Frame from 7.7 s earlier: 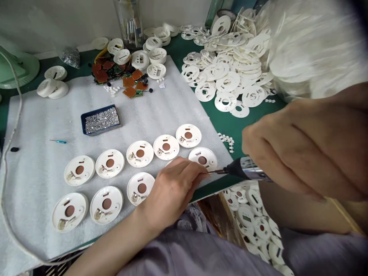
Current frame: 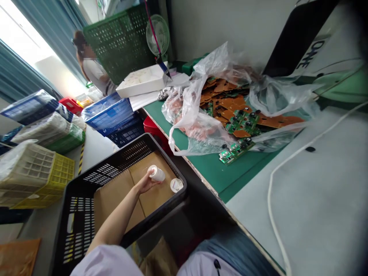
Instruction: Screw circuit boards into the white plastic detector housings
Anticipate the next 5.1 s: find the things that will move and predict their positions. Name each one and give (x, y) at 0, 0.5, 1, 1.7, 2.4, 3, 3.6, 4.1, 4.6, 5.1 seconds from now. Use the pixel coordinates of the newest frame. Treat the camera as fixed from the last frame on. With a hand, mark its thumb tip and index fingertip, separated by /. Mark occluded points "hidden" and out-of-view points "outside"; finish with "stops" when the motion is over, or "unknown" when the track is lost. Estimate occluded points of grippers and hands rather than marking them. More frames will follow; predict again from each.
stack of white housings: hidden (152, 166) hidden hidden hidden hidden hidden outside outside outside

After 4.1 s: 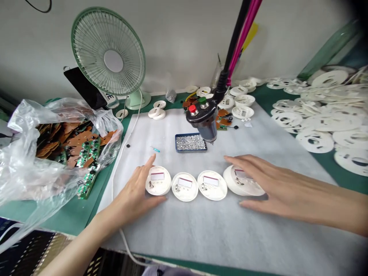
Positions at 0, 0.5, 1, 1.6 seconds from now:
stack of white housings: (158, 181) (158, 181) (143, 188) (199, 236)
short stack of white housings: (246, 180) (273, 175) (279, 181) (246, 232)
left hand: (160, 194)/(155, 155) (161, 192)/(156, 159) (152, 198)/(139, 164) (199, 252)/(197, 205)
right hand: (241, 197)/(225, 159) (261, 186)/(257, 153) (275, 191)/(269, 157) (247, 260)/(234, 201)

